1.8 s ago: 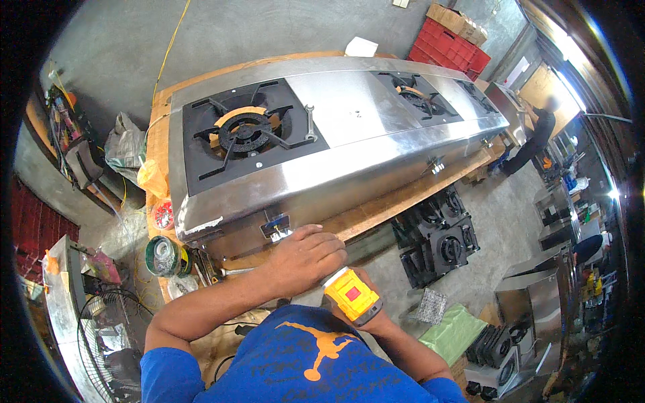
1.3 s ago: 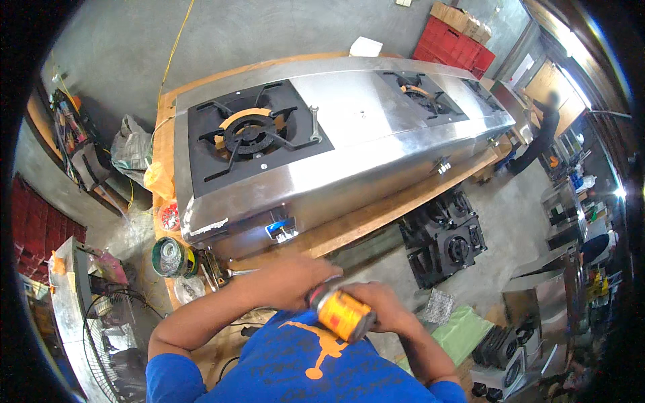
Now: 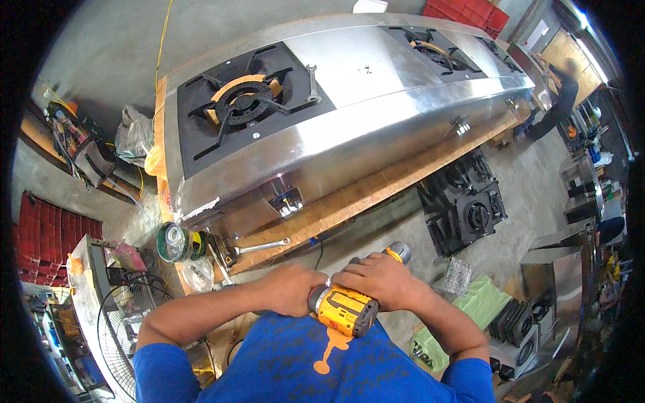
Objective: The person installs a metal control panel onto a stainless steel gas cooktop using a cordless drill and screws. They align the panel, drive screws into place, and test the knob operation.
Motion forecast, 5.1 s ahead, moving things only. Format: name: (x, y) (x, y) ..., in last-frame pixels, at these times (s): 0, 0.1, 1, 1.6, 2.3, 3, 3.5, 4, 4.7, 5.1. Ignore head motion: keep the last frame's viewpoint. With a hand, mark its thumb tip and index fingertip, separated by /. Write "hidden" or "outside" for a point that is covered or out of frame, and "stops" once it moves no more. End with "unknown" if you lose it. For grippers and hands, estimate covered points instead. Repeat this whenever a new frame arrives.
yellow cordless drill: (349, 306) (349, 306) (371, 272) (411, 270) (418, 224) (442, 231) (441, 250) (441, 254) (447, 236) (436, 259)
left hand: (315, 307)/(319, 293) (315, 307)/(319, 293) (337, 290)/(344, 248) (420, 279)/(417, 243) (438, 231)/(422, 212) (442, 234)/(431, 211) (447, 268)/(438, 225) (446, 262)/(435, 234) (423, 237)/(438, 205) (414, 255)/(417, 239)
right hand: (354, 296)/(334, 279) (354, 297)/(334, 280) (361, 298)/(355, 272) (385, 283)/(391, 255) unknown

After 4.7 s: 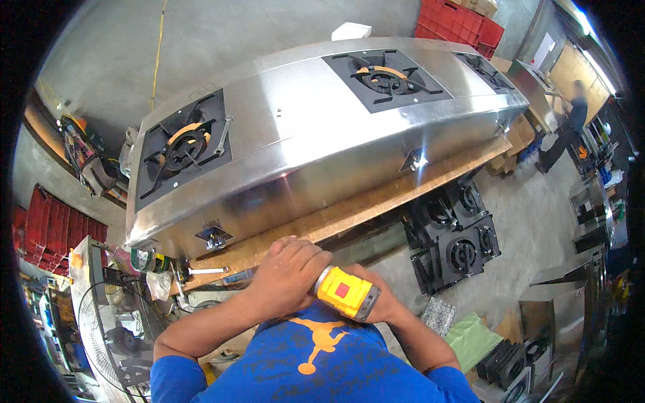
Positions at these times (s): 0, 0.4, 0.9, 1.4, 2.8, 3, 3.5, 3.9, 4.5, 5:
yellow cordless drill: (345, 292) (332, 314) (329, 293) (338, 273) (339, 299) (374, 273) (355, 289) (359, 286) (397, 280) (389, 213)
left hand: (313, 289)/(328, 258) (303, 305)/(310, 290) (306, 272)/(316, 260) (316, 259)/(323, 243) (311, 296)/(323, 274) (345, 272)/(361, 248) (330, 289)/(338, 270) (336, 287)/(342, 271) (243, 223)/(237, 204) (267, 117)/(268, 107)
right hand: (333, 315)/(332, 275) (336, 317)/(329, 286) (331, 296)/(333, 264) (325, 290)/(335, 256) (352, 312)/(345, 280) (355, 296)/(362, 265) (347, 303)/(350, 275) (350, 304)/(353, 276) (381, 303)/(387, 283) (378, 218)/(384, 179)

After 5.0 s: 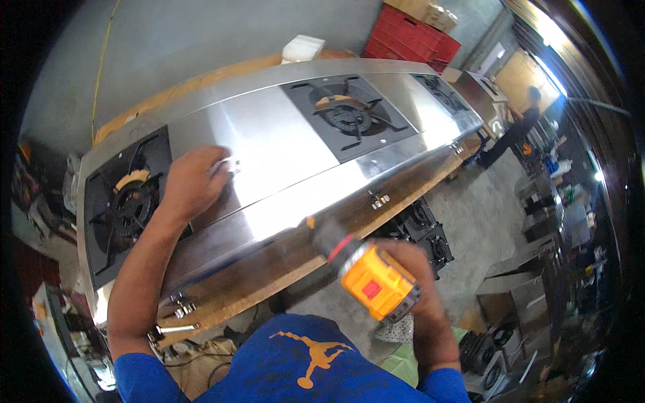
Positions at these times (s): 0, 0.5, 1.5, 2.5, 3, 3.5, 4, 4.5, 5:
yellow cordless drill: (369, 277) (324, 166) (292, 145) (299, 139) (299, 139) (299, 139) (284, 154) (399, 270) (450, 275)
small metal screw: hidden hidden hidden (224, 150) (231, 153) (218, 150) (215, 143) (346, 191) (433, 227)
left hand: (225, 172)/(225, 158) (227, 171)/(228, 161) (232, 164)/(228, 162) (218, 149)/(223, 148) (228, 154)/(230, 154) (211, 150)/(223, 149) (207, 142)/(214, 137) (307, 178)/(314, 174) (427, 216)/(429, 212)
right hand: (362, 288)/(364, 247) (316, 186)/(314, 134) (262, 166)/(258, 161) (229, 157)/(226, 148) (233, 153)/(233, 149) (223, 159)/(217, 151) (326, 159)/(304, 131) (394, 262)/(386, 234) (438, 278)/(436, 259)

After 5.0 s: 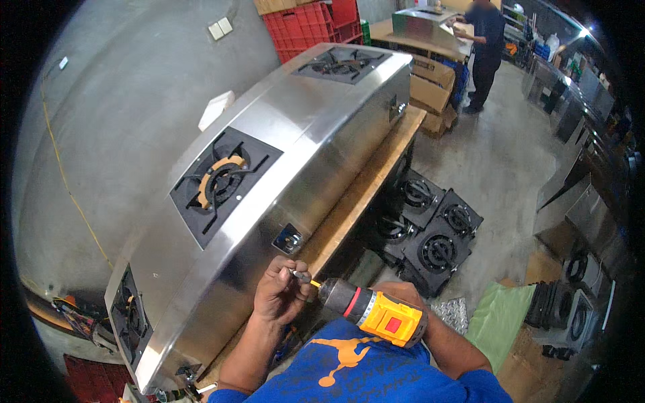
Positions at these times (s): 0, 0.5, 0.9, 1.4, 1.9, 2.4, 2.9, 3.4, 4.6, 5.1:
yellow cordless drill: (380, 314) (365, 304) (329, 280) (326, 278) (326, 276) (324, 279) (324, 280) (325, 278) (361, 179) (352, 176)
small metal screw: (302, 277) (317, 271) (291, 251) (288, 250) hidden hidden hidden hidden hidden hidden
small metal screw: hidden hidden hidden hidden hidden hidden hidden hidden (161, 280) (206, 253)
left hand: (281, 271)/(287, 263) (308, 267)/(315, 268) (286, 252)/(292, 251) (280, 250)/(288, 249) (272, 253)/(283, 256) (271, 243)/(282, 245) (273, 242)/(284, 244) (270, 243)/(282, 246) (161, 282)/(157, 276) (149, 282)/(148, 283)
right hand: (374, 316)/(363, 294) (370, 309)/(359, 281) (329, 298)/(327, 269) (328, 293)/(321, 266) (327, 288)/(321, 270) (329, 291)/(323, 271) (333, 289)/(326, 269) (338, 286)/(328, 264) (353, 174)/(348, 164) (336, 184)/(335, 169)

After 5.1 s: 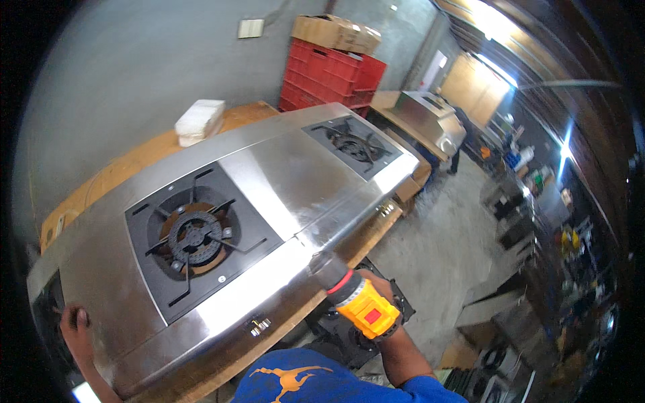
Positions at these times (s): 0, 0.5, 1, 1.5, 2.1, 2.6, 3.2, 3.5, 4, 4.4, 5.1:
yellow cordless drill: (358, 299) (375, 342) (445, 332) (451, 327) (442, 316) (398, 274) (379, 244) (380, 241) (380, 239) (373, 240) (374, 241)
small metal screw: (170, 327) (314, 319) (416, 300) (438, 295) (441, 278) (397, 240) (369, 215) hidden hidden hidden hidden
left hand: (84, 312)/(80, 310) (316, 322)/(311, 313) (413, 303)/(412, 296) (438, 298)/(434, 291) (442, 279)/(438, 275) (395, 231)/(394, 233) (369, 211)/(370, 212) (370, 216)/(369, 217) (395, 186)/(395, 177) (396, 189)/(392, 180) (397, 190)/(393, 182)
right hand: (337, 298)/(339, 282) (361, 349)/(355, 328) (430, 336)/(433, 323) (441, 333)/(443, 318) (436, 322)/(436, 311) (390, 286)/(392, 274) (373, 253)/(371, 244) stops

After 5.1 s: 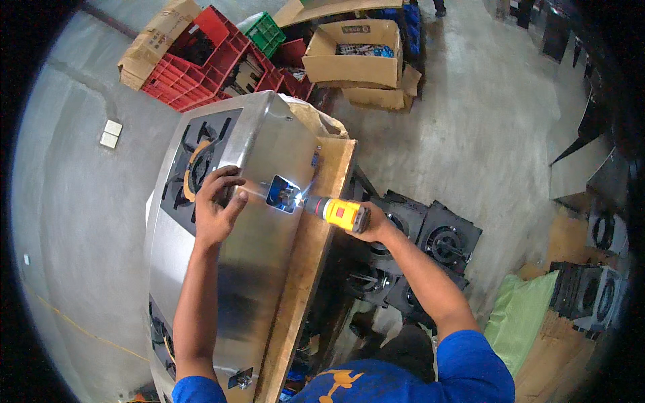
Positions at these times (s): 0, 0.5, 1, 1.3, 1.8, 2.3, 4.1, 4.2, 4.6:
yellow cordless drill: (341, 214) (378, 200) (377, 337) (225, 402) (182, 395) (179, 393) outside stops
left hand: (245, 197)/(241, 183) (235, 206)/(225, 194) (276, 394)/(275, 389) outside outside outside outside outside outside
right hand: (341, 231)/(339, 213) (382, 224)/(378, 206) (358, 348)/(356, 320) outside/(211, 400) (185, 393)/(173, 392) (180, 399)/(172, 392) outside outside outside

